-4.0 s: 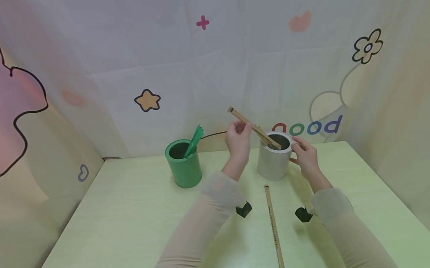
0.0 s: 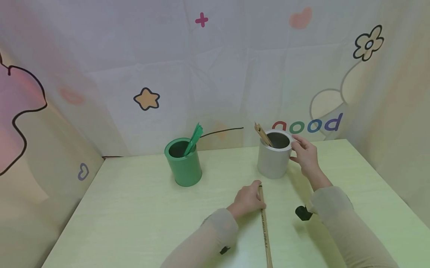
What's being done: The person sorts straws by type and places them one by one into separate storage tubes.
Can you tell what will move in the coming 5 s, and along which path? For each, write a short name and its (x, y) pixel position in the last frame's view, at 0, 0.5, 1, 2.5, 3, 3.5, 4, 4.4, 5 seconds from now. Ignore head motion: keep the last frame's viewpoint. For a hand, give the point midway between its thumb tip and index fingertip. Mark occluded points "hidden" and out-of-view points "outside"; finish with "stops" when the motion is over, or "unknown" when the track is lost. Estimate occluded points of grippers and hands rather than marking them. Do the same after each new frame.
brown paper-wrapped straw: (265, 226) (259, 226) (259, 226) (261, 218) (268, 200) (264, 158) (251, 129) (244, 124) (254, 128)
left hand: (262, 189) (260, 194) (259, 198) (265, 189) (270, 173) (258, 137) (241, 118) (236, 116) (247, 123)

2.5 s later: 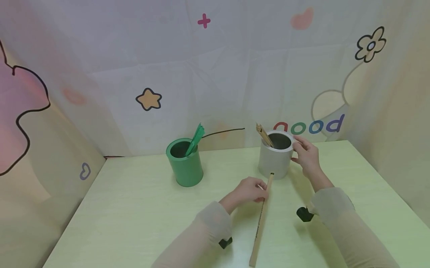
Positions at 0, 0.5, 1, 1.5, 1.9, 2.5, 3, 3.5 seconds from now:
brown paper-wrapped straw: (262, 219) (269, 201) (265, 159) (253, 130) (246, 124) (255, 129) (262, 136) (265, 137)
left hand: (266, 190) (271, 174) (260, 138) (242, 118) (238, 117) (248, 124) (260, 134) (266, 141)

